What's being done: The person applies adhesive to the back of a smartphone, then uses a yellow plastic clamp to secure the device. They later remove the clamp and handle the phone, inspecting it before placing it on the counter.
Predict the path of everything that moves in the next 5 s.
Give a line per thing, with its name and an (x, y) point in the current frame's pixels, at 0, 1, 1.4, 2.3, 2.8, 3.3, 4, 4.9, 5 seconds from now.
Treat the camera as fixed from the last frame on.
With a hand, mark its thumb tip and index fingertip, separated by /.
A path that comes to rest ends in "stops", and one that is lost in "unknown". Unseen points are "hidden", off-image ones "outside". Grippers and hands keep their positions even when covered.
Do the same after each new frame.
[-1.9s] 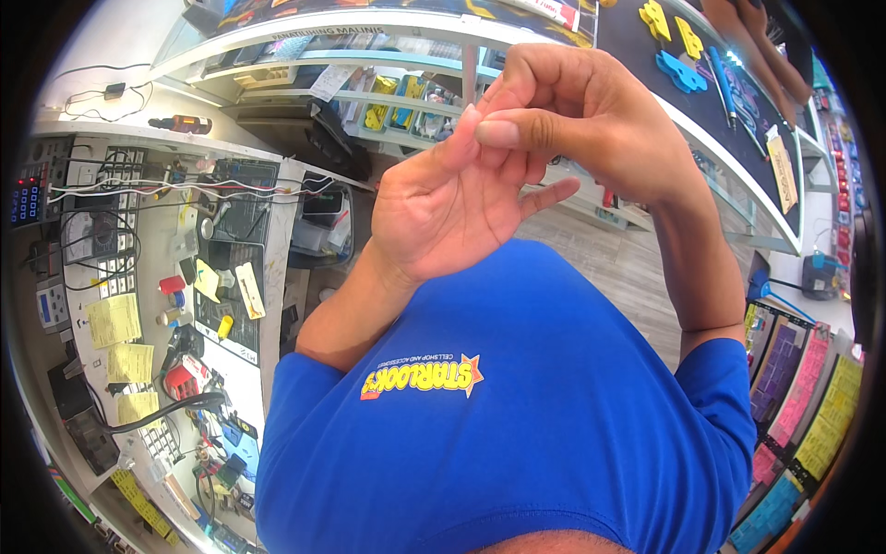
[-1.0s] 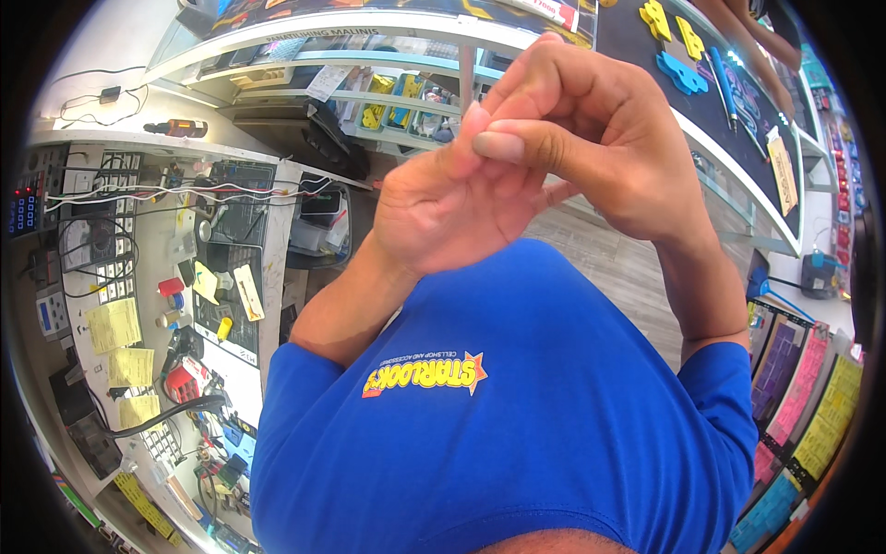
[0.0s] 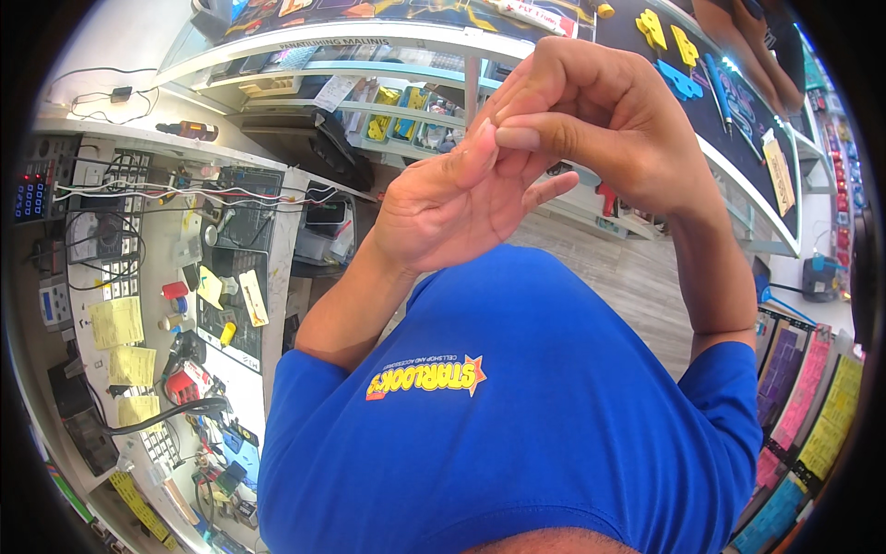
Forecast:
left hand: (476, 113)/(546, 76) (435, 137)/(535, 85) (441, 121)/(535, 78) (443, 133)/(540, 99) (437, 152)/(525, 94) (437, 119)/(532, 81) (438, 111)/(514, 61) (335, 94)/(377, 154) (337, 93)/(373, 136)
right hand: (515, 136)/(521, 131) (494, 164)/(501, 159) (489, 159)/(488, 149) (489, 163)/(496, 159) (471, 171)/(492, 166) (495, 161)/(499, 154) (502, 132)/(513, 135) (487, 136)/(466, 140) (491, 138)/(466, 143)

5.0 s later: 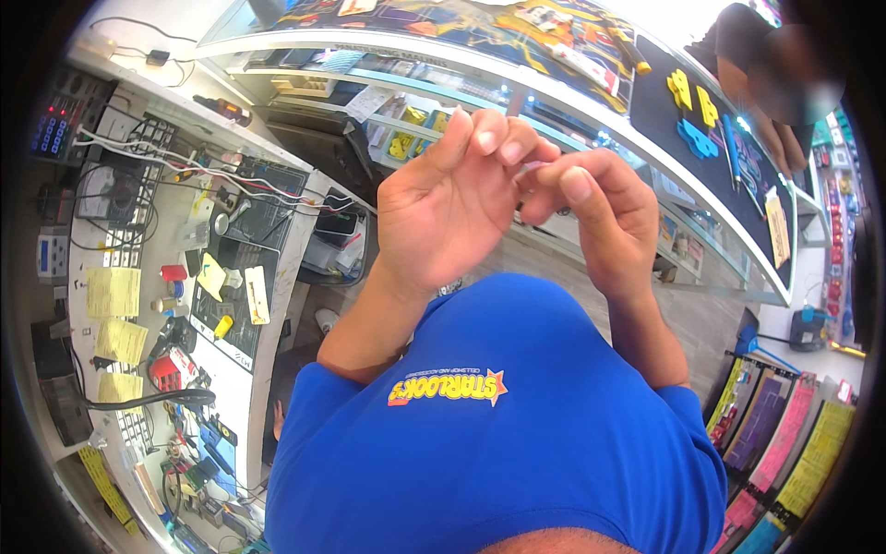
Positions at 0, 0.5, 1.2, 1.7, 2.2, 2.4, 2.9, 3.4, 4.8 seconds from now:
crumpled clear plastic scrap: hidden hidden (544, 18) (544, 18) (544, 18) (544, 18) (544, 18) (544, 18) (532, 33)
left hand: (441, 106)/(477, 155) (395, 122)/(401, 181) (393, 122)/(402, 224) (425, 166)/(430, 304) (422, 174)/(441, 309) (426, 168)/(449, 301) (502, 161)/(511, 282) outside/(486, 1) (533, 37)/(528, 19)
right hand: (568, 178)/(542, 177) (554, 197)/(531, 202) (531, 177)/(500, 147) (414, 140)/(409, 194) (421, 146)/(410, 193) (423, 154)/(416, 195) (504, 113)/(491, 179) (700, 143)/(686, 165) (660, 68)/(653, 91)

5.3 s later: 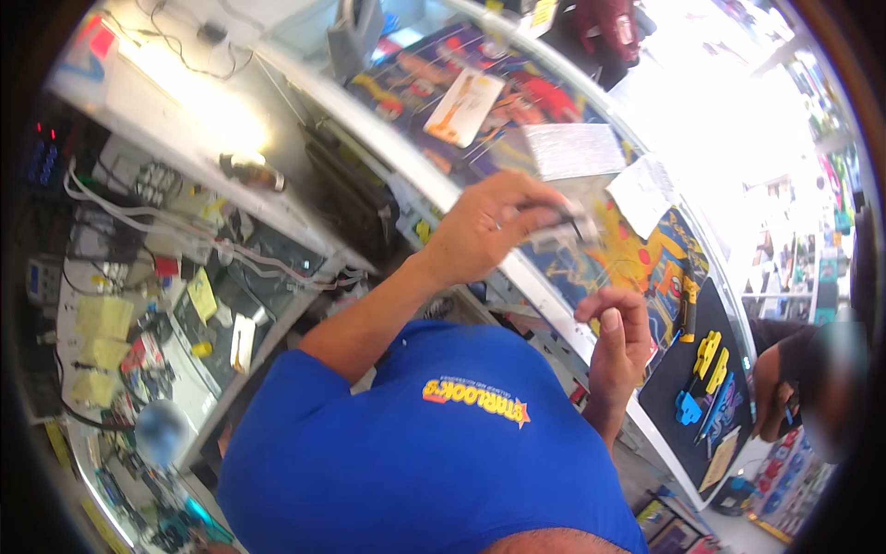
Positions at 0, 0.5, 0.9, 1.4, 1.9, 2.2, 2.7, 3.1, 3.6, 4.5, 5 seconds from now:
blue pen-shaped tool: (718, 403) (718, 403) (718, 403) (718, 403) (718, 403) (708, 420) (706, 425) (705, 419) (752, 303) (480, 151) (480, 151)
metal tweezers: (709, 412) (709, 412) (709, 412) (709, 412) (709, 412) (709, 412) (700, 436) (722, 394) (752, 306) (462, 96) (440, 80)
small silver screwdriver: (709, 447) (709, 447) (709, 447) (709, 447) (709, 447) (707, 440) (715, 452) (708, 469) hidden hidden hidden
crumpled clear plastic scrap: (565, 229) (362, 331) hidden hidden hidden hidden hidden hidden hidden hidden hidden
left hand: (547, 221)/(558, 208) (355, 327)/(356, 325) (374, 322)/(377, 327) (571, 259)/(544, 282) (725, 395)/(728, 387) (710, 401)/(712, 402) (707, 420)/(711, 421) (707, 410)/(713, 414) (735, 312)/(740, 287) (449, 111)/(439, 106) (424, 80)/(417, 72)
right hand: (616, 310)/(606, 304) (542, 250)/(526, 251) (504, 278)/(496, 277) (690, 365)/(684, 355) (708, 442)/(709, 440) (704, 450)/(710, 446) (710, 456)/(710, 454) (708, 468)/(710, 465) (713, 471)/(716, 466) (723, 433)/(724, 426) (721, 425)/(720, 420)

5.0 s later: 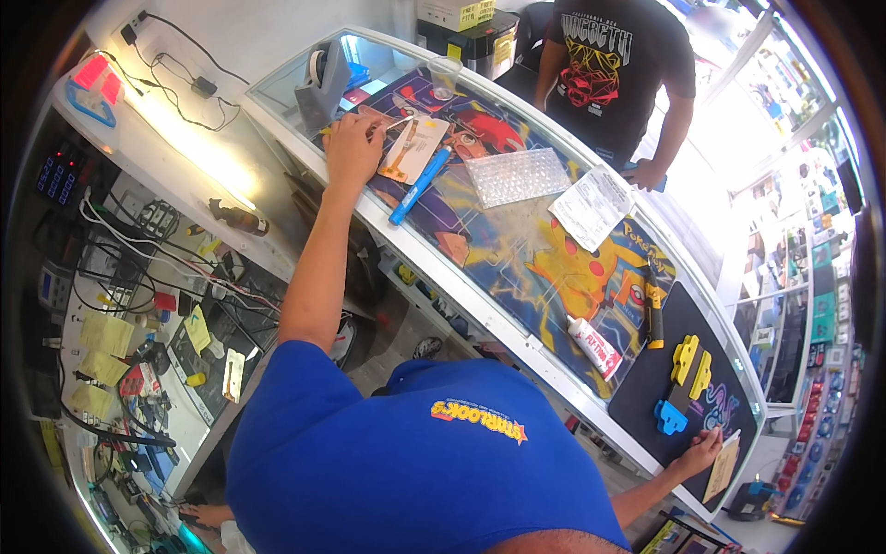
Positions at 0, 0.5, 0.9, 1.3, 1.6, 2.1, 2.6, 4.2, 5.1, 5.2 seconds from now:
metal tweezers: (392, 126) (375, 136) (375, 136) (375, 136) (375, 136) (375, 136) hidden hidden hidden hidden
bubble wrap pouch: (518, 176) (518, 176) (518, 176) (518, 176) (518, 176) (518, 176) (518, 176) (523, 162) (495, 167) (495, 167)
left hand: (379, 128)/(373, 120) (324, 104)/(290, 104) (301, 115)/(287, 107) (309, 120)/(288, 110) (308, 124)/(294, 113) (329, 131)/(318, 127) (418, 160)/(390, 141) (554, 196)/(538, 147) (572, 250)/(573, 244) (589, 268)/(591, 261)

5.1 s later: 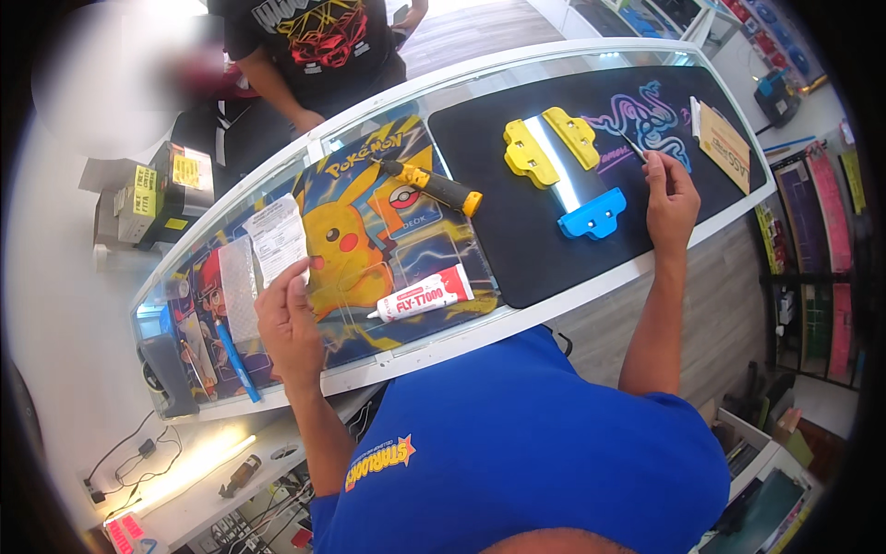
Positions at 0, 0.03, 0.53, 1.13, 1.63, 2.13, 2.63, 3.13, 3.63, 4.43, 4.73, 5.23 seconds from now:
phone with yellow and blue clamps attached: (566, 172) (566, 172) (573, 176) (587, 133) (581, 119) (646, 149) stops
small silver screwdriver: (638, 151) (640, 152) (668, 149) (715, 153) (717, 150) (727, 163) (557, 200) (571, 211) stops
left hand: (302, 283)/(305, 269) (322, 276)/(323, 262) (543, 184)/(603, 171) (609, 148)/(590, 104) (622, 103)/(563, 89) (594, 104)/(563, 85) (327, 375)/(353, 376) (379, 403)/(395, 395) (375, 475)/(377, 449) (456, 536)/(457, 522) (507, 539)/(507, 526) outside/(488, 550)
right hand: (653, 158)/(649, 153) (654, 160)/(651, 154) (672, 159)/(671, 156) (719, 171)/(713, 162) (720, 172)/(714, 162) (724, 174)/(719, 164) (576, 210)/(576, 196) (451, 352)/(447, 344) (426, 507)/(391, 509) (428, 435)/(421, 420) (444, 516)/(420, 507) outside

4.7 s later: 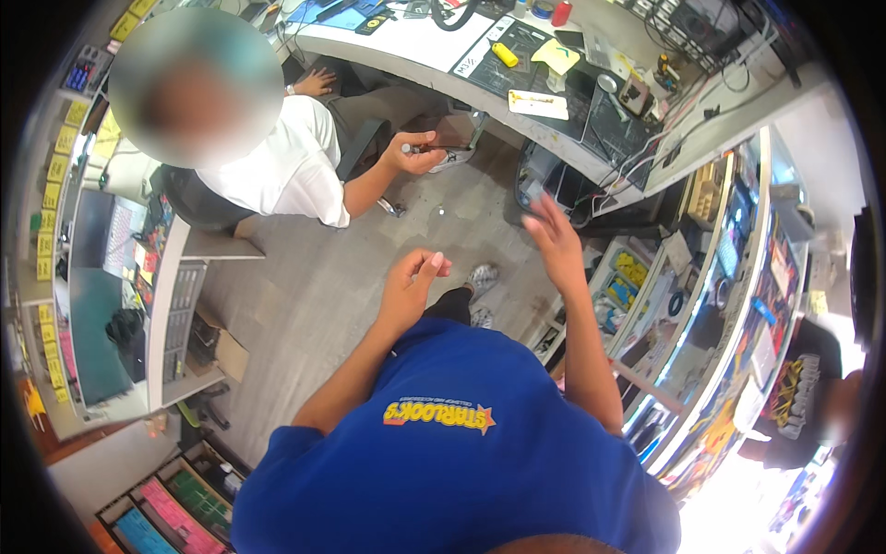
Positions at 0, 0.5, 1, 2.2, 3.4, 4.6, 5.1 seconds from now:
black smartphone: (446, 134) (476, 147) (519, 154) (560, 393) (540, 407) (559, 283) (603, 292)
left hand: (439, 255)/(447, 265) (415, 197)/(429, 202) (467, 101)/(484, 107) (586, 340)/(574, 403) (554, 370)/(562, 405) (558, 272)/(574, 267) (609, 258)/(623, 283)
right hand: (530, 224)/(544, 199) (463, 163)/(496, 126) (571, 158)/(547, 144) (583, 446)/(567, 403) (548, 468)/(540, 446) (520, 315)/(540, 295) (600, 323)/(593, 295)

